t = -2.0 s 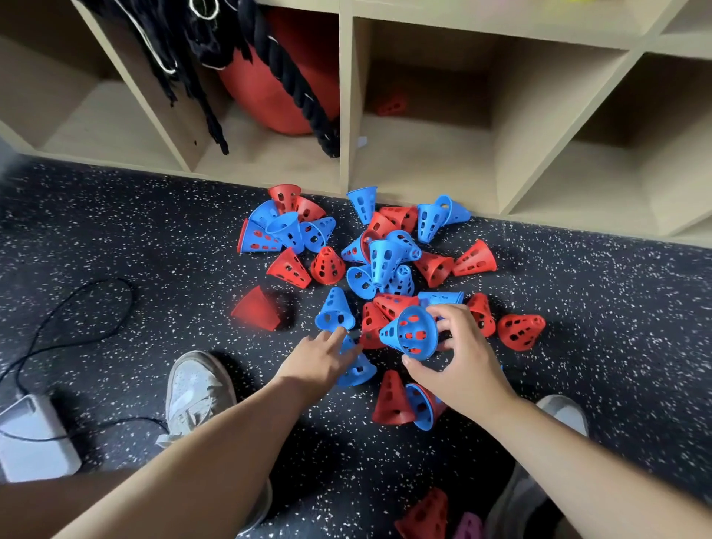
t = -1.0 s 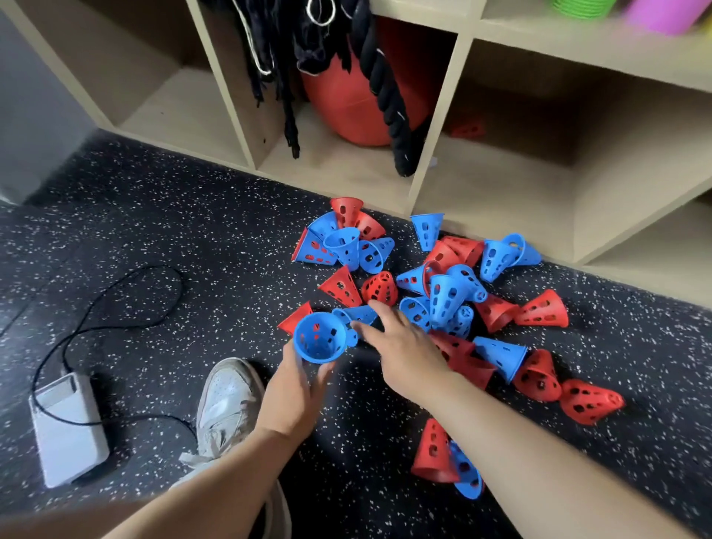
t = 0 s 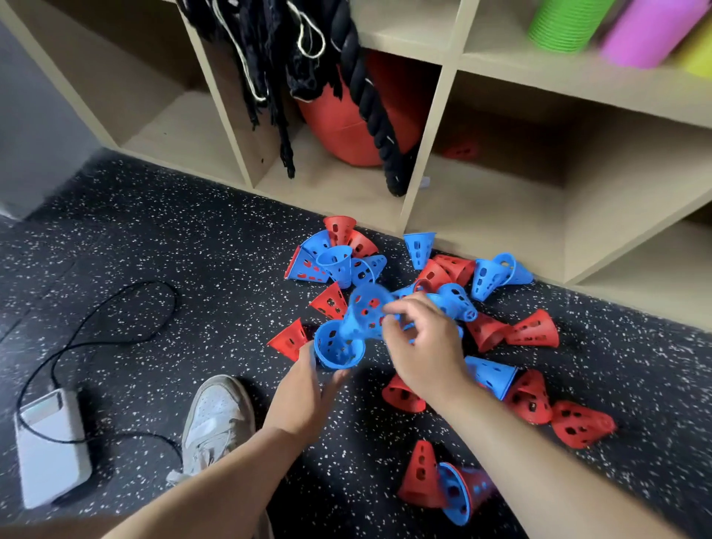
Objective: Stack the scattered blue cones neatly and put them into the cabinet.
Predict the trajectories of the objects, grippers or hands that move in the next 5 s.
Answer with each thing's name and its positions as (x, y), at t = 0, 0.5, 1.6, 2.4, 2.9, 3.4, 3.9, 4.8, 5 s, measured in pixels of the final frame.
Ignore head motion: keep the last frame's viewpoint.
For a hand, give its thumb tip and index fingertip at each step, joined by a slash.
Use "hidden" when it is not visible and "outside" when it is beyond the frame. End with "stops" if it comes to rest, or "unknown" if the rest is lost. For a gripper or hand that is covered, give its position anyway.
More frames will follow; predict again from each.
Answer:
blue cone stack: (338, 347) (361, 330) (396, 316) (412, 313) (404, 320) (399, 316) (401, 304) (357, 315) (356, 311)
blue perforated cone: (456, 302) (456, 302) (452, 300) (420, 308) hidden hidden hidden hidden hidden
blue perforated cone: (450, 341) (450, 341) (450, 341) (453, 340) (454, 340) (470, 284) (468, 308) hidden hidden
blue perforated cone: hidden hidden hidden hidden hidden (406, 279) (326, 232) stops
left hand: (344, 367)/(325, 340) (367, 353)/(349, 327) (402, 338)/(381, 317) (422, 335)/(400, 316) (411, 345)/(393, 320) (409, 338)/(387, 313) (412, 330)/(387, 302) (360, 339)/(343, 314) (360, 332)/(343, 308)
right hand: (388, 315)/(380, 311) (443, 317)/(455, 289) (465, 291)/(473, 268) (441, 322)/(435, 306) (455, 346)/(460, 322) (487, 291)/(502, 285) (453, 342)/(475, 274) (412, 342)/(420, 328) (411, 334)/(417, 332)

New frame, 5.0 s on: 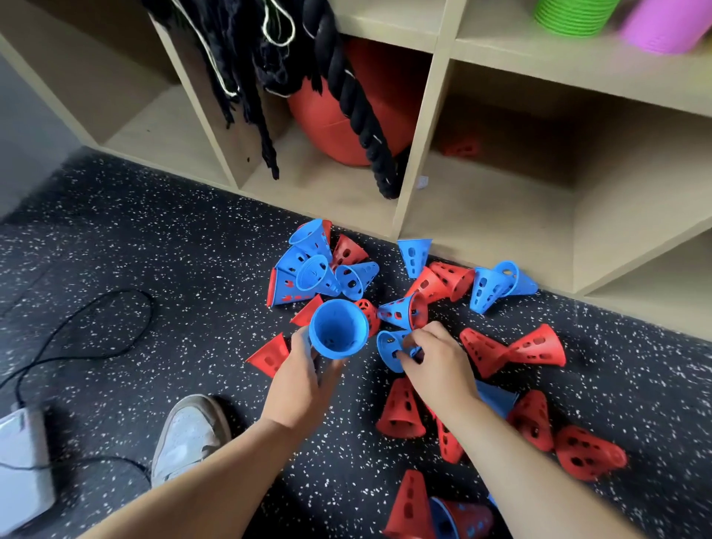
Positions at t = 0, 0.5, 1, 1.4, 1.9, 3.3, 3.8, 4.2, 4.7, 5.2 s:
blue cone stack: (338, 330) (340, 330) (350, 320) (346, 314) (356, 323) (399, 297) (432, 283) (441, 280) (435, 274) (407, 276)
blue perforated cone: (395, 349) (405, 281) hidden hidden hidden hidden hidden hidden hidden hidden
blue perforated cone: (397, 312) (397, 312) (402, 319) (400, 307) (378, 287) hidden hidden hidden hidden hidden
red perforated cone: (418, 311) (418, 311) (424, 322) (419, 305) (407, 271) hidden hidden hidden hidden hidden
blue perforated cone: (487, 289) (487, 289) (487, 289) (487, 289) hidden (493, 257) (450, 261) hidden hidden hidden
blue perforated cone: (516, 280) (516, 280) (516, 280) (516, 280) (516, 280) (516, 280) (516, 280) (514, 286) (518, 228) hidden
left hand: (342, 353)/(323, 327) (344, 356)/(324, 329) (358, 343)/(335, 317) (350, 337)/(330, 311) (365, 349)/(340, 321) (406, 320)/(383, 296) (428, 307)/(415, 283) (441, 306)/(420, 281) (432, 302)/(419, 276) (407, 306)/(397, 267)
right hand: (401, 353)/(407, 351) (434, 287)/(441, 291) (423, 317)/(429, 305) (422, 314)/(416, 305) (411, 310)/(418, 303) (509, 266)/(508, 259) (459, 281)/(458, 272) (516, 300)/(522, 289) (549, 242)/(554, 227) (466, 240)/(459, 232)

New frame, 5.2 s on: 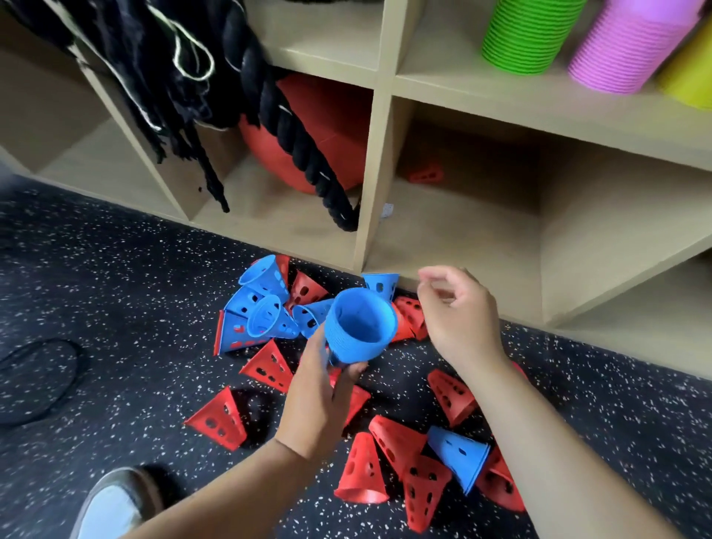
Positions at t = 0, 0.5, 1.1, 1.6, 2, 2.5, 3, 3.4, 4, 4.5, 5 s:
blue cone stack: (359, 326) (337, 326) (329, 345) (348, 331) (371, 327) (374, 328) (374, 334) (375, 335) (385, 336) (407, 339) (397, 346)
blue perforated cone: (380, 284) (376, 283) (332, 314) hidden hidden hidden hidden hidden hidden hidden hidden
blue perforated cone: (265, 277) (265, 277) (265, 277) (265, 277) (266, 274) (275, 237) hidden hidden hidden hidden hidden
blue perforated cone: (311, 318) (311, 318) (311, 318) (311, 318) (311, 318) (311, 318) (311, 318) (311, 318) (311, 318) (328, 321) (397, 305)
left hand: (361, 359)/(347, 317) (344, 356)/(318, 323) (342, 365)/(311, 338) (338, 369)/(316, 324) (245, 280)/(251, 252) (250, 259)/(262, 252) (301, 321)/(322, 281) (266, 315)/(269, 316) (329, 326)/(341, 299) (315, 311)/(314, 313) (364, 286)/(377, 288)
right hand: (424, 283)/(415, 275) (385, 283)/(380, 278) (354, 328)/(353, 315) (316, 374)/(349, 312) (339, 365)/(375, 306) (342, 363)/(383, 305) (344, 369)/(380, 315) (347, 371)/(381, 316) (354, 368)/(388, 324) (377, 371)/(412, 333) (368, 369)/(399, 327)

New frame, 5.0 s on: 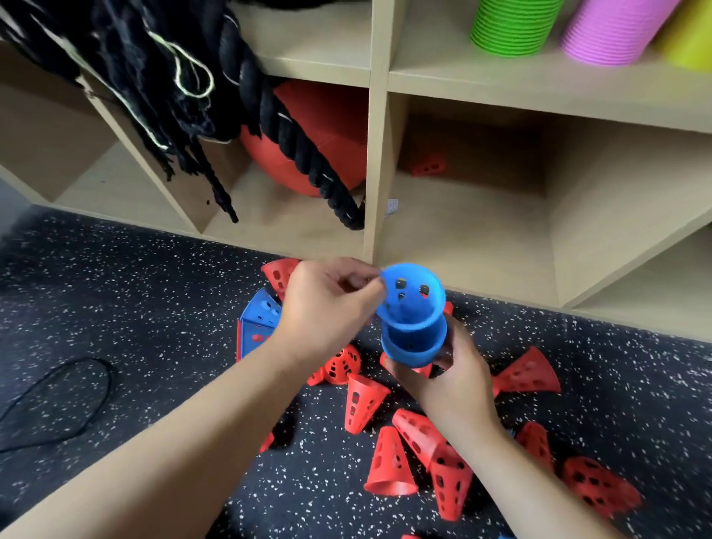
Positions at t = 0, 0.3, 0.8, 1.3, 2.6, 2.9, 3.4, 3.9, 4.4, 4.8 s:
blue cone stack: (414, 338) (399, 331) (387, 328) (391, 329) (403, 342) (422, 334) (412, 359) (380, 464) (386, 497) (396, 497)
blue perforated cone: (263, 309) (264, 308) (266, 306) (386, 308) hidden hidden hidden hidden hidden hidden
blue perforated cone: (254, 339) (254, 339) (254, 339) (254, 339) (406, 335) hidden hidden hidden hidden hidden
red perforated cone: (239, 339) (239, 339) (239, 339) (239, 339) (395, 308) (350, 276) (395, 328) stops
blue perforated cone: (502, 436) (502, 436) (502, 436) (502, 436) (502, 436) (502, 436) (502, 436) (485, 446) (484, 424) (416, 486)
left hand: (376, 281)/(389, 283) (284, 285)/(293, 279) (245, 298)/(253, 292) (356, 317)/(365, 302) (392, 337)/(388, 329) (323, 267)/(326, 279) (415, 422)/(396, 337) (409, 497)/(377, 448) (413, 531)/(385, 483) (417, 525)/(393, 487)
right hand: (387, 363)/(414, 319) (374, 367)/(402, 319) (362, 363)/(388, 316) (364, 364)/(390, 322) (377, 368)/(401, 319) (392, 364)/(430, 324) (387, 400)/(423, 347) (508, 460)/(518, 455) (508, 455)/(519, 455) outside/(490, 524)

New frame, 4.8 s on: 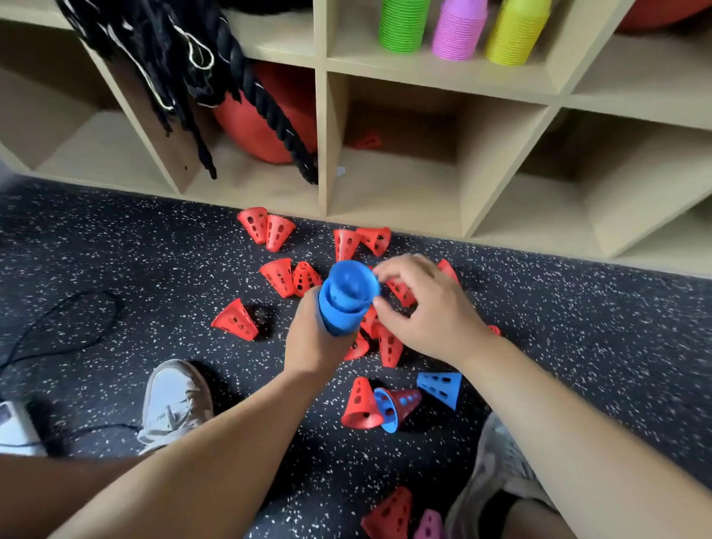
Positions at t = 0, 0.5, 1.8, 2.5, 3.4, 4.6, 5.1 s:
blue cone stack: (343, 309) (375, 358) (346, 366) (337, 349) (349, 321) outside outside
blue perforated cone: (386, 410) (386, 410) (387, 399) (408, 326) hidden hidden hidden
left hand: (356, 326)/(340, 300) (385, 380)/(365, 347) (359, 386)/(335, 353) (351, 376)/(328, 337) (367, 349)/(334, 303) outside outside
right hand: (384, 293)/(384, 278) (456, 396)/(468, 393) (399, 393)/(401, 382) (424, 313)/(422, 315) (341, 351)/(360, 295) outside (426, 11)/(426, 35)

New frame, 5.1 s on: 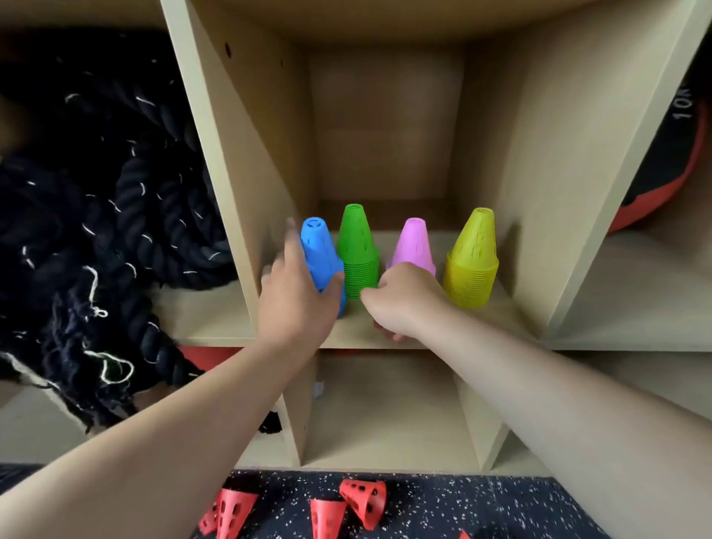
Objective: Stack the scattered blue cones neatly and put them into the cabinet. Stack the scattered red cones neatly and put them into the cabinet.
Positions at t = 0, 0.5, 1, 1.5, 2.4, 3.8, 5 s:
left hand: (339, 268)/(286, 217) (326, 259)/(286, 230) (339, 341)/(332, 287) outside outside outside outside
right hand: (367, 290)/(373, 307) (351, 299)/(364, 262) (392, 317)/(398, 268) outside outside outside outside

